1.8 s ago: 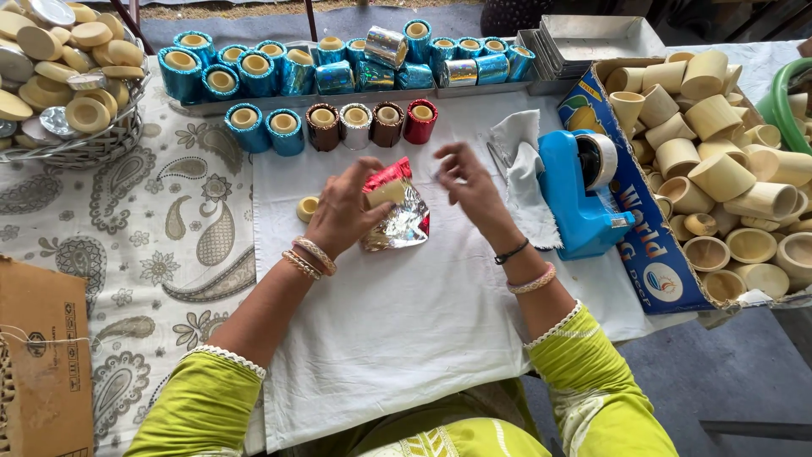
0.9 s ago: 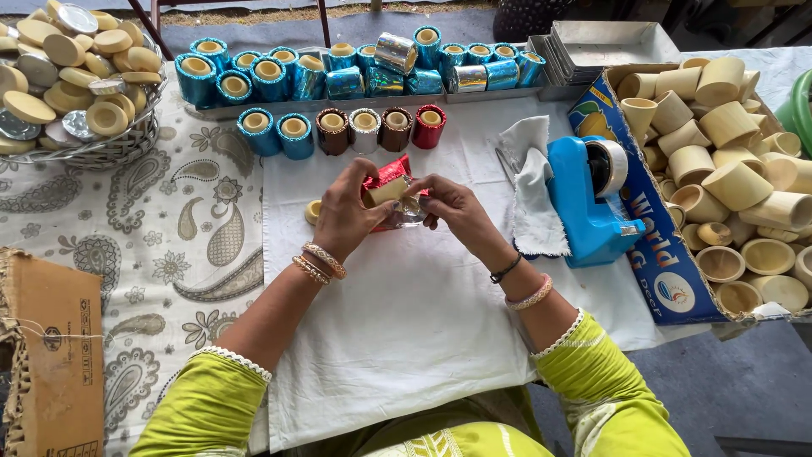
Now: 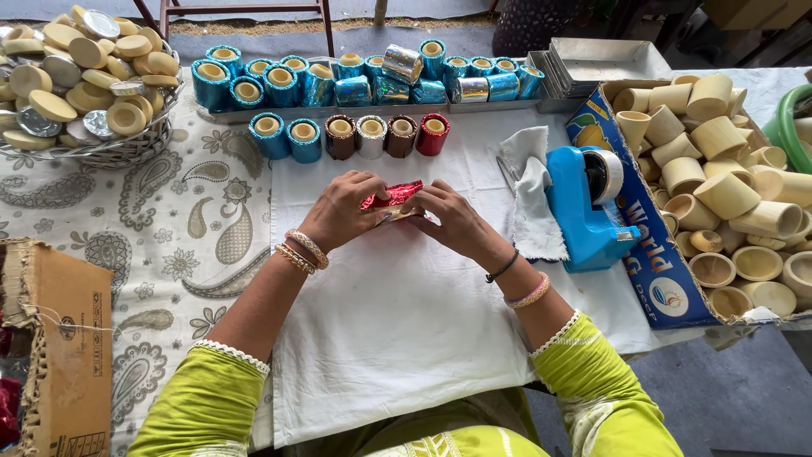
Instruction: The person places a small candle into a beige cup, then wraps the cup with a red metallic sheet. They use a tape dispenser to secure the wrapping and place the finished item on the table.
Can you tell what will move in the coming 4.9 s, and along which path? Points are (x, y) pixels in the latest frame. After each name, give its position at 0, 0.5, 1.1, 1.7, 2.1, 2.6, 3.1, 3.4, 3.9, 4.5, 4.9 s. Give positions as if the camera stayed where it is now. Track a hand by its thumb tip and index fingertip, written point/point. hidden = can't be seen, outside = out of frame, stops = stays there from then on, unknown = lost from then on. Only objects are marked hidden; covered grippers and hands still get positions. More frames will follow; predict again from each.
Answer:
red and silver metallic foil sheet: (395, 201) (396, 205) (402, 205) (398, 205) (401, 206) (395, 209) (404, 206) (400, 204) (390, 212) (397, 226) (396, 228)
left hand: (386, 214)/(380, 197) (393, 217)/(386, 208) (388, 211)/(380, 209) (388, 208)/(376, 206) (385, 207)/(377, 203) (375, 197)/(381, 187) (391, 210)/(388, 207) (394, 211)/(395, 193) (384, 211)/(387, 204) (385, 220)/(389, 208) (386, 217)/(398, 202)
right hand: (409, 221)/(410, 207) (408, 218)/(421, 210) (421, 227)/(427, 215) (404, 214)/(406, 195) (401, 203)/(404, 191) (397, 208)/(395, 196) (412, 184)/(409, 182) (407, 219)/(404, 197) (406, 219)/(407, 205) (409, 209)/(407, 199) (406, 222)/(410, 213)

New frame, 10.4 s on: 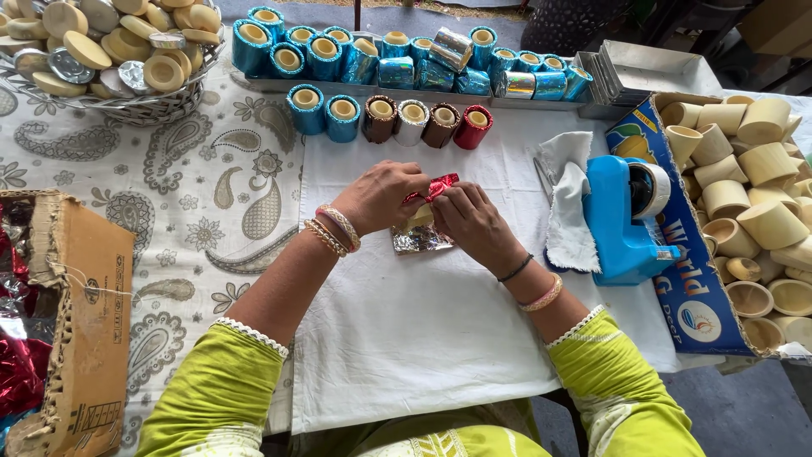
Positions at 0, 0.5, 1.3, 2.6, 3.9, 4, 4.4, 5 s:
beige wooden cup: (422, 213) (421, 213) (424, 210) (428, 209) (431, 205) (432, 205) (425, 205) (418, 195)
red and silver metallic foil sheet: (425, 216) (423, 213) (426, 215) (427, 212) (432, 215) (433, 216) (429, 212) (422, 199)
left hand: (424, 204)/(424, 193) (423, 204)/(425, 192) (423, 203)/(422, 194) (425, 204)/(417, 196) (426, 214)/(428, 182) (429, 214)/(425, 182) (419, 211)/(426, 181) (411, 208)/(411, 179)
right hand: (434, 211)/(436, 200) (434, 223)/(437, 208) (437, 219)/(440, 207) (432, 243)/(422, 229) (442, 218)/(452, 190) (452, 214)/(463, 184) (448, 255)/(447, 234) (431, 242)/(431, 224)

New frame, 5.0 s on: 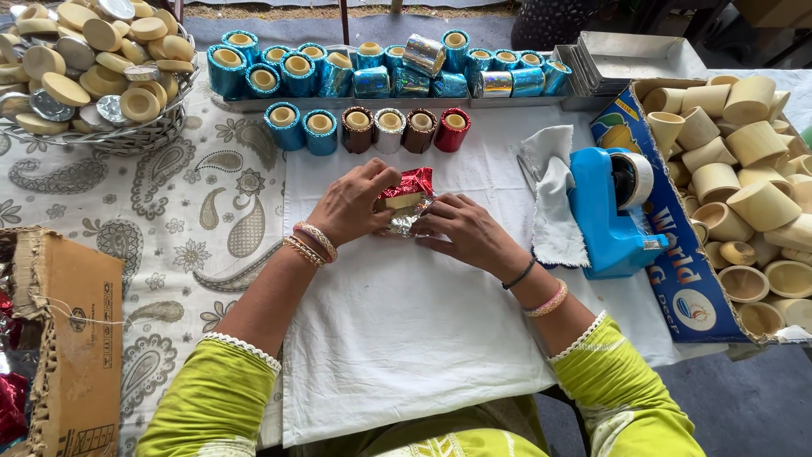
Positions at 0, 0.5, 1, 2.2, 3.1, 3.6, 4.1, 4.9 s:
piece of clear tape: hidden hidden hidden hidden hidden (635, 214) (638, 230) (588, 263)
left hand: (396, 213)/(393, 184) (391, 212)/(392, 188) (399, 210)/(396, 190) (391, 198)/(402, 189) (391, 198)/(398, 193) (391, 202)/(397, 195) (390, 202)/(396, 195) (386, 199)/(394, 192)
right hand: (418, 245)/(416, 228) (419, 214)/(420, 203) (414, 193)/(424, 187) (404, 190)/(404, 177) (646, 223)/(650, 228) (644, 222)/(649, 227) (651, 238)/(665, 230) (592, 261)/(609, 258)

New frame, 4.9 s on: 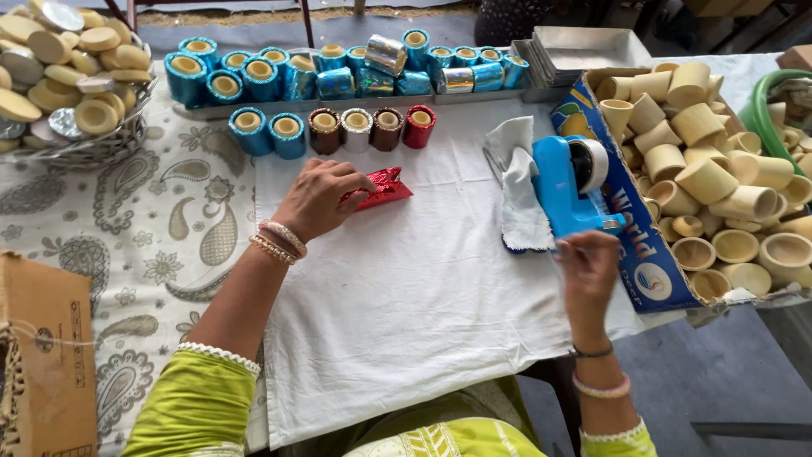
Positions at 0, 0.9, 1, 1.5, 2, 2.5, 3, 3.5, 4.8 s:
beige wooden cup: hidden hidden hidden hidden hidden (368, 177) (370, 172) (374, 170) (385, 190)
red and silver metallic foil sheet: (377, 189) (371, 194) (373, 194) (379, 191) (381, 191) (368, 179) (378, 170) (374, 168) (385, 195)
left hand: (361, 196)/(369, 189) (367, 196)/(370, 188) (366, 196)/(369, 187) (368, 199)/(370, 188) (368, 198)/(371, 190) (380, 198)/(369, 150) (387, 194)/(365, 147) (387, 200)/(353, 141) (387, 189)/(379, 172)
right hand: (563, 244)/(578, 240) (381, 188)/(381, 175) (379, 190)/(381, 173) (383, 186)/(378, 154) (405, 157)/(402, 153) (399, 172)/(387, 161) (418, 134)/(390, 160) (387, 177)/(385, 144) (392, 205)/(385, 156)

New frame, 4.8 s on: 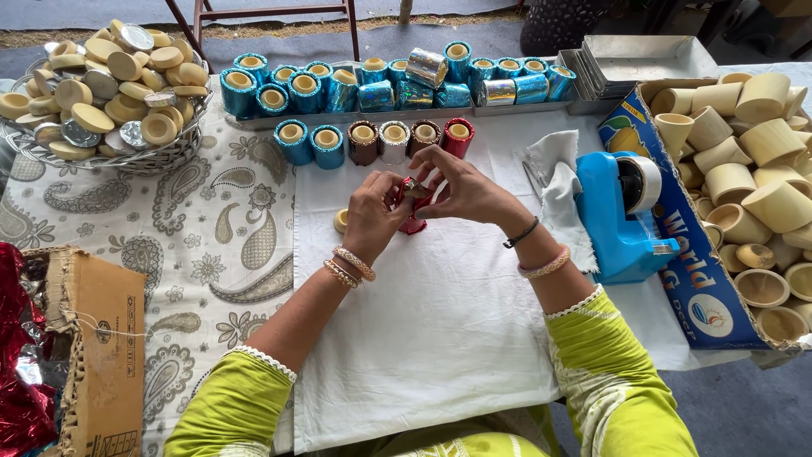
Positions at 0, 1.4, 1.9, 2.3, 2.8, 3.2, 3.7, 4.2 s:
left hand: (414, 199)/(407, 182) (417, 202)/(400, 175) (415, 203)/(397, 176) (415, 203)/(394, 176) (416, 200)/(393, 176) (417, 198)/(394, 175) (411, 196)/(394, 176) (397, 186)/(407, 182)
right hand: (417, 217)/(412, 167) (420, 195)/(421, 171) (430, 183)/(430, 166) (427, 206)/(425, 174) (426, 207)/(427, 186) (423, 202)/(423, 185) (420, 206)/(421, 197) (419, 206)/(418, 193)

